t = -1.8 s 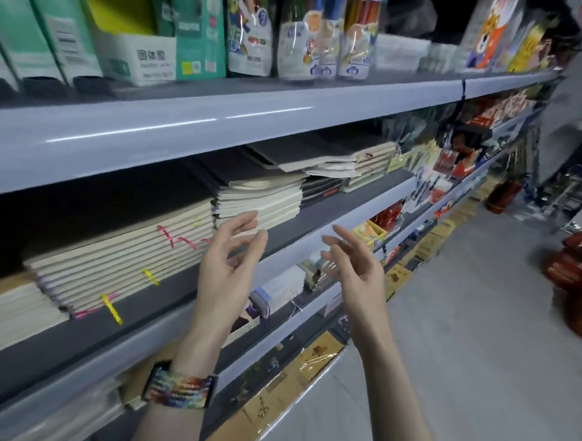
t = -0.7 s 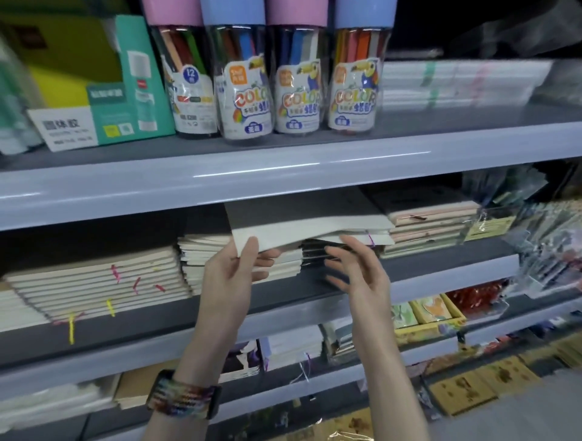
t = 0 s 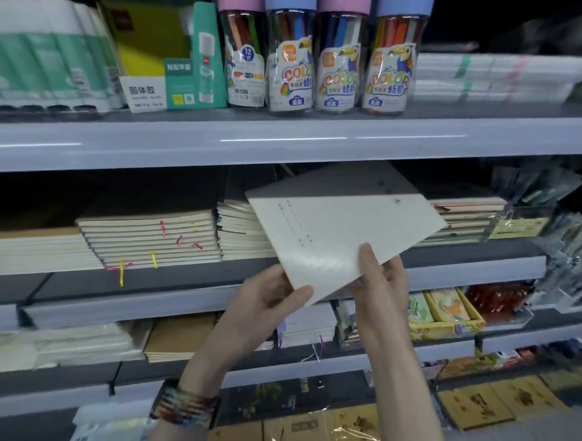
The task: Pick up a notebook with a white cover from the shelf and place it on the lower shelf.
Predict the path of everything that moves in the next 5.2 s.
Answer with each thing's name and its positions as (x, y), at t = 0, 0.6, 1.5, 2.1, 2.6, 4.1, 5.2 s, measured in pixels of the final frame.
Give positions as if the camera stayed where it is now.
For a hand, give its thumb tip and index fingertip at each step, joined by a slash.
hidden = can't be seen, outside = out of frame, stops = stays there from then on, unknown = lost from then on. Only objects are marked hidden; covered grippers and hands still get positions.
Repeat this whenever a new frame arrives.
white-cover notebook: (341, 223) (320, 258) (293, 297) (242, 306) (114, 307) outside outside
left hand: (309, 291)/(312, 268) (257, 259)/(267, 239) (243, 313)/(237, 288) (187, 301)/(194, 283) (52, 301)/(68, 278) outside outside
right hand: (362, 246)/(366, 232) (362, 267)/(361, 244) (331, 292)/(334, 265) (287, 292)/(284, 263) (167, 296)/(167, 269) outside outside

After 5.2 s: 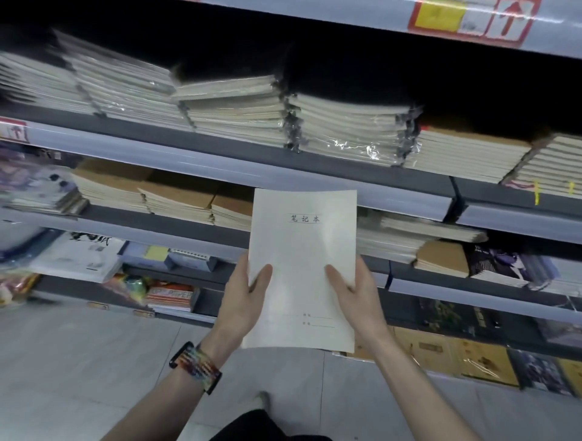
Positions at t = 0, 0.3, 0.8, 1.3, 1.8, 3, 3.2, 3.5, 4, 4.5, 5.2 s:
white-cover notebook: (302, 268) (287, 259) (284, 257) (299, 236) (305, 227) (307, 216) stops
left hand: (268, 265)/(264, 247) (253, 263)/(253, 249) (257, 255)/(256, 247) (279, 218)/(266, 213) (287, 208)/(278, 215) (280, 222)/(274, 219) (280, 223)/(272, 217) (281, 224)/(274, 209) (284, 211)/(277, 214) (279, 212)/(279, 209) (280, 218)/(281, 213)
right hand: (330, 266)/(332, 251) (310, 267)/(313, 253) (307, 261)/(308, 249) (320, 232)/(327, 224) (332, 240)/(338, 222) (319, 233)/(332, 215) (321, 229)/(335, 222) (328, 236)/(333, 218) (331, 249)/(347, 233) (325, 251)/(343, 234) (333, 249)/(348, 232)

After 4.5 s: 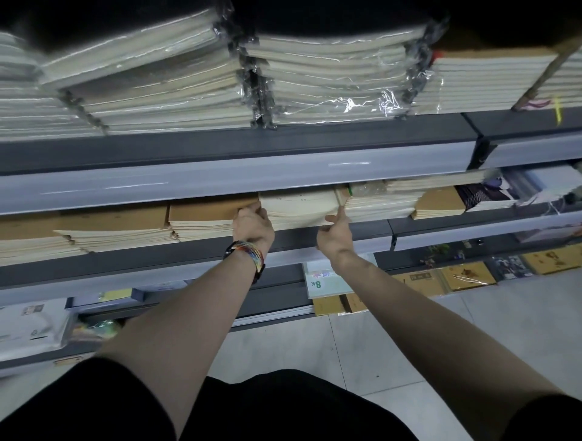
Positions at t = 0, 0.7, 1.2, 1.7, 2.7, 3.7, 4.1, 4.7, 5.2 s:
left hand: (259, 206)/(256, 201) (263, 214)/(262, 207) (262, 217)/(259, 205) (261, 223)/(259, 209) (265, 216)/(260, 213) (268, 222)/(258, 209) (277, 226)/(271, 207) (317, 243)/(306, 224) (428, 235)/(418, 219)
right hand: (323, 234)/(336, 208) (333, 230)/(341, 205) (335, 232)/(341, 206) (331, 232)/(339, 206) (321, 242)/(336, 215) (328, 240)/(337, 214) (332, 235)/(338, 212) (370, 239)/(367, 213) (456, 253)/(454, 227)

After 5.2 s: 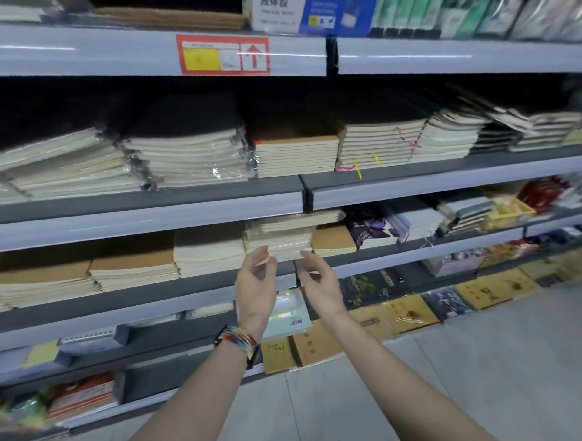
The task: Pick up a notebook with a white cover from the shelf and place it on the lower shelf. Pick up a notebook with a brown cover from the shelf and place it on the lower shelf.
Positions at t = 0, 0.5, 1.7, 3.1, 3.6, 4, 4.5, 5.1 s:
brown-cover notebook: hidden hidden (530, 89) (541, 98) (546, 98) (534, 104) (540, 110) (540, 129)
left hand: (272, 257)/(268, 247) (382, 251)/(376, 235) (484, 118)/(483, 101) (545, 92)/(529, 99) (523, 101)/(535, 105) (507, 115)/(506, 103) (520, 132)/(517, 104) (524, 143)/(514, 138)
right hand: (301, 270)/(300, 252) (439, 260)/(441, 241) (547, 137)/(552, 121) (526, 109)/(524, 109) (534, 119)/(532, 99) (536, 116)/(533, 102) (534, 121)/(538, 103) (536, 134)/(542, 113)

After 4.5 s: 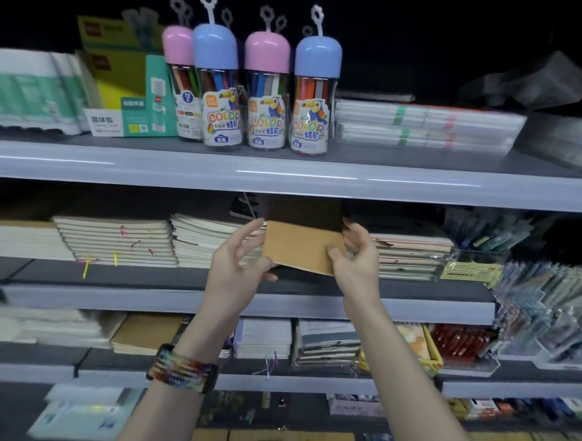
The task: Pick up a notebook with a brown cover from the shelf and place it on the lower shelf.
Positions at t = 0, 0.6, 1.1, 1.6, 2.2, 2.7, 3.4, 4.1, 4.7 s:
brown-cover notebook: (305, 235) (308, 261) (293, 277) (269, 282) (218, 308) (102, 342) (87, 367) (116, 359) (131, 344)
left hand: (268, 261)/(265, 222) (283, 276)/(281, 265) (263, 261)/(266, 256) (243, 265)/(244, 261) (193, 297)/(195, 292) (84, 337)/(88, 334) (73, 365)/(77, 366) (110, 349)/(112, 347) (120, 342)/(116, 340)
right hand: (331, 244)/(344, 220) (328, 264)/(352, 234) (318, 256)/(323, 239) (285, 266)/(295, 243) (236, 290)/(245, 266) (126, 327)/(130, 312) (113, 359)/(121, 347) (140, 349)/(145, 337) (163, 328)/(162, 323)

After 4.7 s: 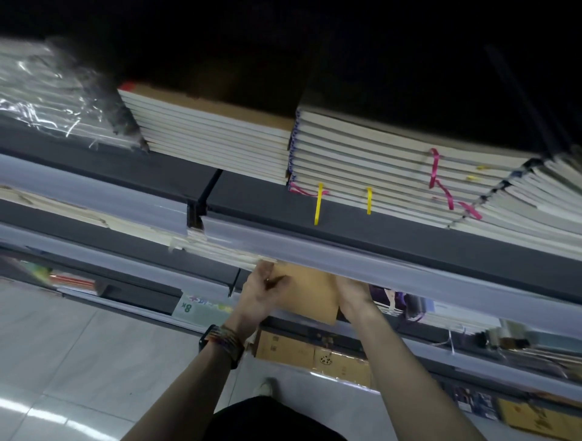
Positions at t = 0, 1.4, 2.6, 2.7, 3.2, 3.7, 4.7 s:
brown-cover notebook: (306, 287) (300, 271) (305, 266) stops
left hand: (286, 279)/(279, 275) (285, 289)/(279, 263) (273, 298)/(270, 269) (274, 299)/(268, 269) (271, 295)/(265, 265) (275, 297)/(269, 272) (276, 299)/(266, 271)
right hand: (327, 268)/(327, 264) (306, 286)/(318, 271) (315, 313)/(336, 281) (314, 318)/(335, 285) (313, 311)/(328, 283) (314, 310)/(328, 284) (303, 308)/(323, 280)

